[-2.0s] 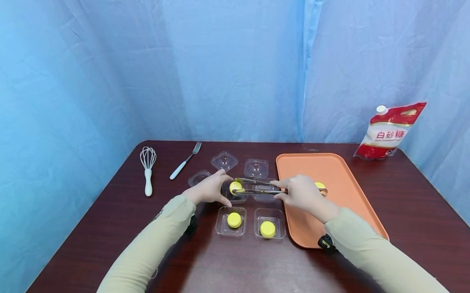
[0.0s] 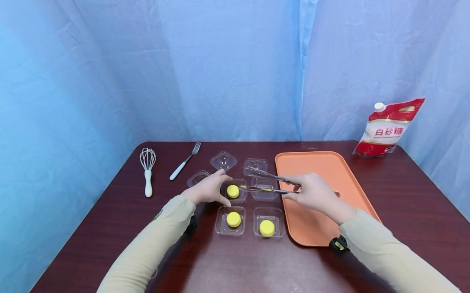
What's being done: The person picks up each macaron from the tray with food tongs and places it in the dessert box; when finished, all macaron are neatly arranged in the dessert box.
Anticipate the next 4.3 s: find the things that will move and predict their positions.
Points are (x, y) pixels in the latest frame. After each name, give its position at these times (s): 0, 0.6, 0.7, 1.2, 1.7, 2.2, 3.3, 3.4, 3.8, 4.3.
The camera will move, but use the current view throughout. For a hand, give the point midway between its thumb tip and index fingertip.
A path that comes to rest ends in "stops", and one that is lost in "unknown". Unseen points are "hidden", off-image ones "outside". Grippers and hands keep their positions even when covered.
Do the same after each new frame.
metal food tongs: (288, 186) (323, 187) (332, 188) (354, 193) (362, 197) stops
left hand: (237, 191) (237, 192) (237, 192) (236, 191) (237, 183) (244, 179) (264, 181) (264, 181) (265, 185) (266, 187)
right hand: (285, 186) (321, 188) (328, 188) (350, 192) (356, 197) stops

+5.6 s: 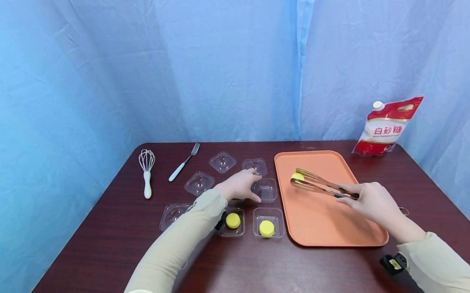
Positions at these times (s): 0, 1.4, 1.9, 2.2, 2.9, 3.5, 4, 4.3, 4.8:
metal food tongs: (345, 192) (308, 193) (306, 193) (306, 192) (308, 192) (320, 184) (349, 183) (375, 189) (395, 197)
yellow macaron: (297, 178) (266, 186) (265, 187) (264, 188) stops
left hand: (265, 188) (265, 188) (265, 188) (265, 188) (265, 188) (265, 185) (261, 180) (255, 179) (238, 181)
right hand: (338, 191) (304, 193) (302, 192) (302, 192) (305, 193) (319, 184) (345, 182) (370, 185) (395, 191)

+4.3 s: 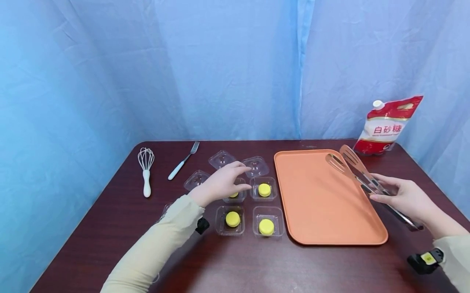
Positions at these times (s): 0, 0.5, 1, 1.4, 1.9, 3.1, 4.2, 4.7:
metal food tongs: (375, 188) (394, 196) (396, 200) stops
clear plastic dessert box lid: (168, 210) (168, 210) (168, 210) (168, 210) (177, 216) (178, 214) (174, 212) (179, 205)
left hand: (255, 178) (237, 180) (216, 192) (201, 201) (183, 212) (184, 220) (178, 209) (178, 201)
right hand: (369, 184) (394, 190) (396, 197) (397, 197) (398, 192) (339, 197) (300, 202) (291, 203)

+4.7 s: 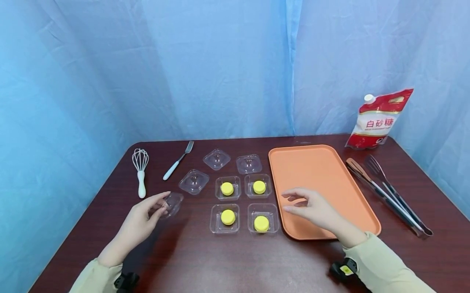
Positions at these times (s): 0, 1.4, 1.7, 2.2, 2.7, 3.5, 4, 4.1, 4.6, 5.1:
clear plastic dessert box lid: (170, 205) (228, 186) (236, 186) (249, 187) (255, 189) (259, 202) (259, 213) (260, 215) stops
left hand: (173, 201) (223, 180) (231, 178) (242, 178) (247, 181) (255, 201) (258, 211) (258, 213) (259, 216) (261, 216)
right hand: (286, 199) (256, 193) (256, 190) (257, 189) (260, 191) (264, 202) (264, 211) (264, 213) (266, 218) (268, 218)

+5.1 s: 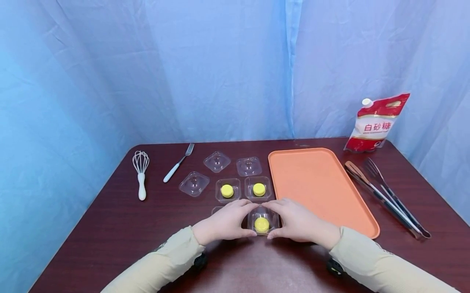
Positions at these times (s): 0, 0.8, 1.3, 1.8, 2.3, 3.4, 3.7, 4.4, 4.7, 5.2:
left hand: (261, 218) (261, 218) (261, 219) (258, 215) (239, 199) (200, 189) (201, 191) (202, 189) (203, 190) (199, 188)

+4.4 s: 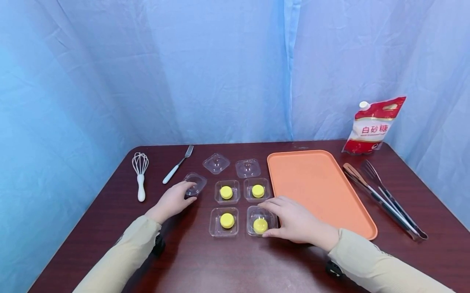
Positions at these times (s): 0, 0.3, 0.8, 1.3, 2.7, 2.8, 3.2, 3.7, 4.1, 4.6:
clear plastic dessert box lid: (193, 184) (192, 183) (190, 184) (186, 187) (210, 200) (212, 201) (219, 203) (223, 203) (223, 205) (223, 211)
left hand: (201, 190) (202, 191) (198, 189) (190, 185) (208, 188) (211, 188) (219, 190) (221, 192) (221, 198) (223, 210)

